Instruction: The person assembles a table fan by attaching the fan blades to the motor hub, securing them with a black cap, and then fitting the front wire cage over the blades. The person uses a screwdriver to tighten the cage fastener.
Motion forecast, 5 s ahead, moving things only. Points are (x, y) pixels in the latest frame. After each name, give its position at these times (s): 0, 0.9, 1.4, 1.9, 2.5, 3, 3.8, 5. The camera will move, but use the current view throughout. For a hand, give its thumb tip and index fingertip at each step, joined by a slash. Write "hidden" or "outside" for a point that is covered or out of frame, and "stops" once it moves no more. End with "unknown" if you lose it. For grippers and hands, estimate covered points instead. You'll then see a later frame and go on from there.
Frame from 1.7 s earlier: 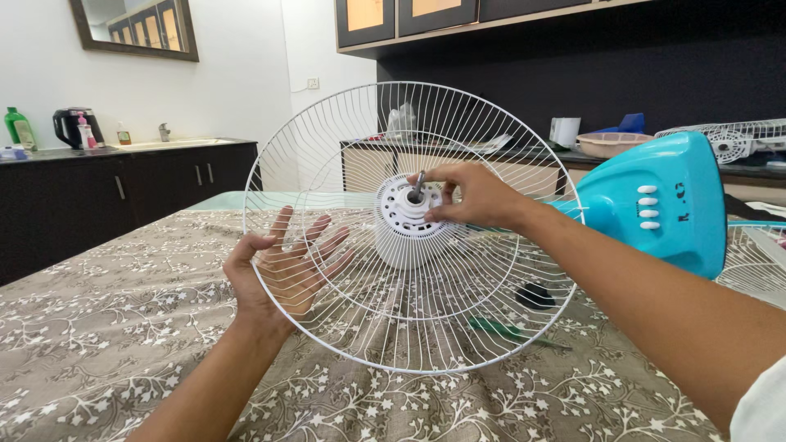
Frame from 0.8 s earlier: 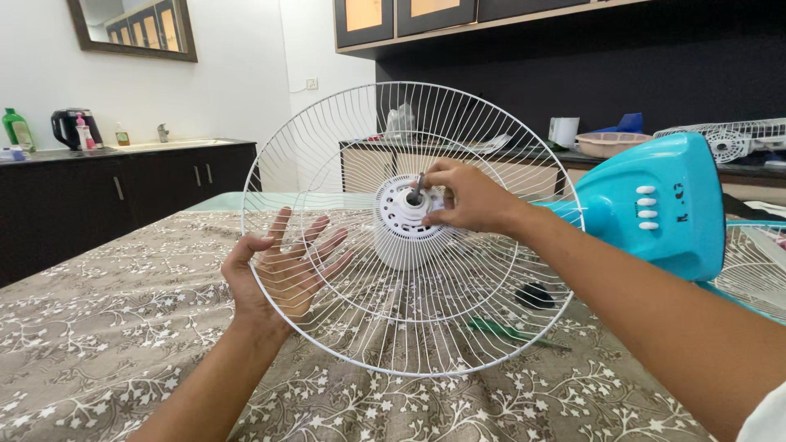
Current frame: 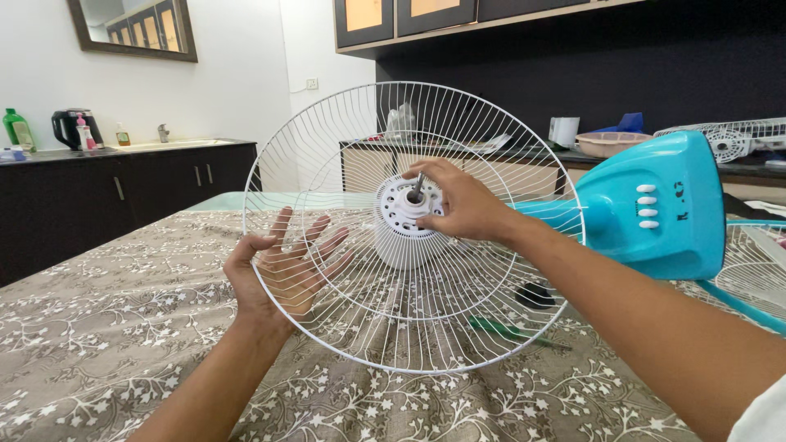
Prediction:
right hand: (417, 227)/(405, 180) (395, 212)/(426, 201) (419, 223)/(405, 190) (388, 217)/(418, 200) (416, 229)/(404, 186) (421, 229)/(402, 195) (390, 217)/(423, 206) (390, 203)/(408, 213)

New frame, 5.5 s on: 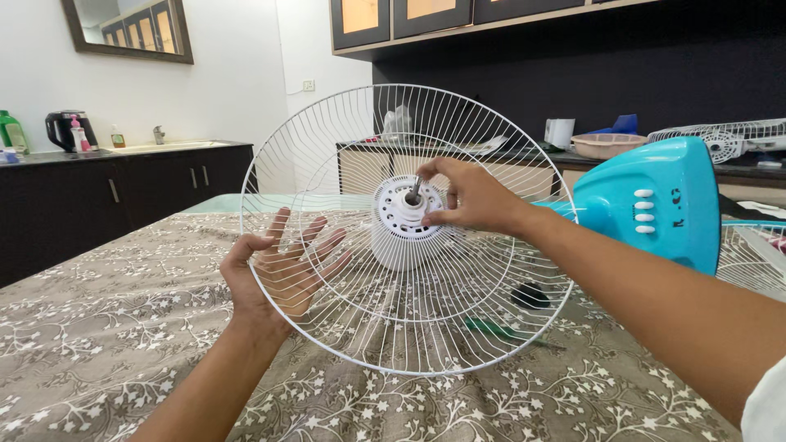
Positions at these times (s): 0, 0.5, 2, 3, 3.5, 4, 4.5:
right hand: (426, 226)/(421, 180) (420, 226)/(399, 196) (395, 220)/(417, 206) (427, 226)/(400, 194) (431, 219)/(403, 196) (409, 230)/(400, 203) (401, 227)/(405, 195)

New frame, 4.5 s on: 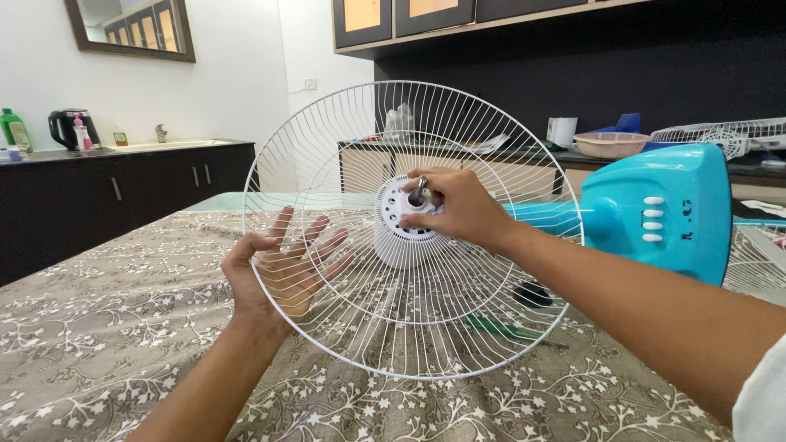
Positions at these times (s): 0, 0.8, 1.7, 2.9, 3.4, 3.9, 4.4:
right hand: (402, 226)/(406, 193) (384, 224)/(416, 212) (384, 212)/(416, 205) (404, 224)/(407, 197) (400, 217)/(410, 198) (492, 208)/(506, 167) (570, 214)/(544, 225)

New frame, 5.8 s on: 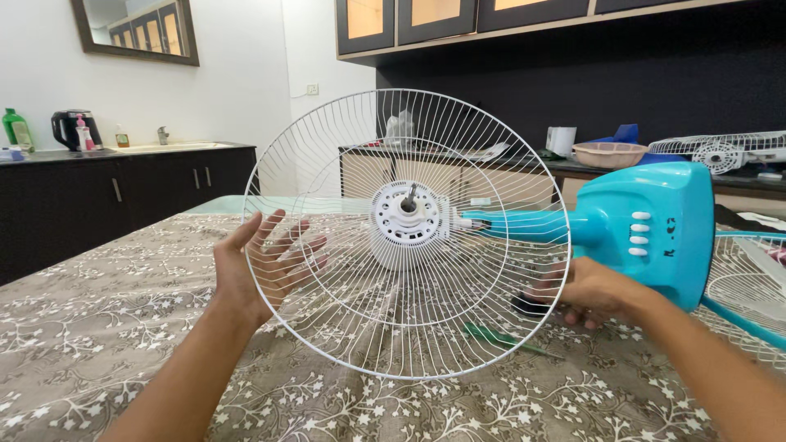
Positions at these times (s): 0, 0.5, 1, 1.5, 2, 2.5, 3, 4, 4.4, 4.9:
black blade cap: (531, 303) (563, 323) stops
translucent three-blade fan propeller: (761, 259) (761, 259) (761, 259) (761, 259) (768, 273) (783, 187) (725, 86) (443, 192) (446, 197) (460, 176)
left hand: (256, 219)/(282, 216) (234, 221)/(239, 217) (319, 225)/(322, 220) (433, 303)/(442, 309) (425, 296)/(438, 298) (425, 294)/(436, 299) (422, 293)/(430, 297) (298, 246)/(291, 204) (303, 219)/(306, 212) (316, 214)/(310, 201)
right hand: (528, 293)/(542, 293) (554, 313)/(569, 295) (724, 156)/(745, 160) (762, 220)/(772, 224) (772, 233)/(777, 232) (779, 232)/(781, 225) (708, 178)/(751, 149) (510, 250)/(512, 223) (514, 253)/(515, 225) (533, 230)/(543, 203)

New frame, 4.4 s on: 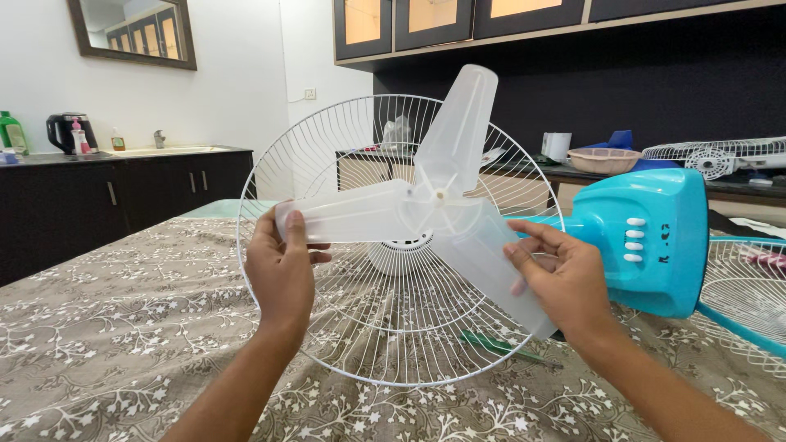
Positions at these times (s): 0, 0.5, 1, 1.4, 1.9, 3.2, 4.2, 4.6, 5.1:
translucent three-blade fan propeller: (440, 196) (454, 176) (510, 124) (459, 175) (424, 201) (408, 187) (407, 190) stops
left hand: (296, 219)/(299, 212) (309, 213)/(303, 201) (332, 223)/(318, 206) (281, 202)/(345, 205) (349, 264)/(357, 211) (334, 230)/(336, 196) (375, 273)/(357, 210) (361, 255)/(363, 212) (390, 252)/(356, 206)
right hand: (507, 253)/(508, 225) (526, 230)/(536, 203) (571, 199)/(589, 192) (533, 233)/(541, 228) (508, 263)/(500, 254) (490, 265)/(484, 228) (501, 264)/(495, 224) (514, 266)/(491, 231) (477, 285)/(483, 254)

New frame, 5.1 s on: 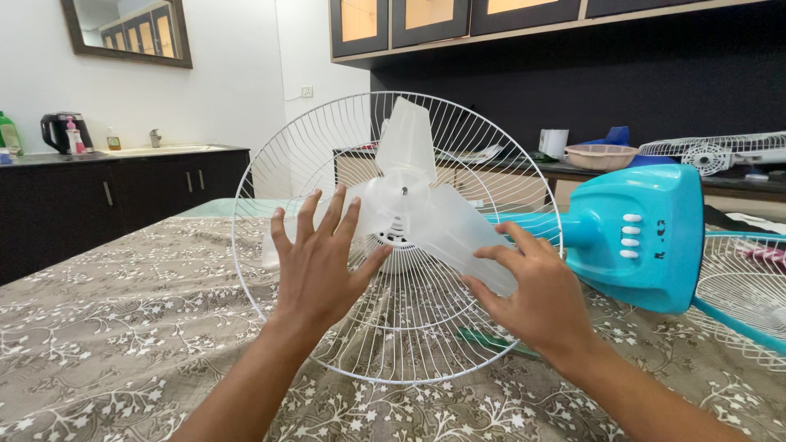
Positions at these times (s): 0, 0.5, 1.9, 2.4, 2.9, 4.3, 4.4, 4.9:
left hand: (388, 250)/(354, 204) (406, 255)/(378, 215) (386, 256)/(380, 218) (392, 260)/(381, 220) (382, 256)/(385, 222) stops
right hand: (475, 283)/(481, 252) (472, 261)/(492, 222) (547, 211)/(555, 199) (580, 207)/(586, 197) (450, 277)/(452, 231) (571, 258)/(579, 268) (581, 247)/(583, 259) (590, 228)/(585, 233)

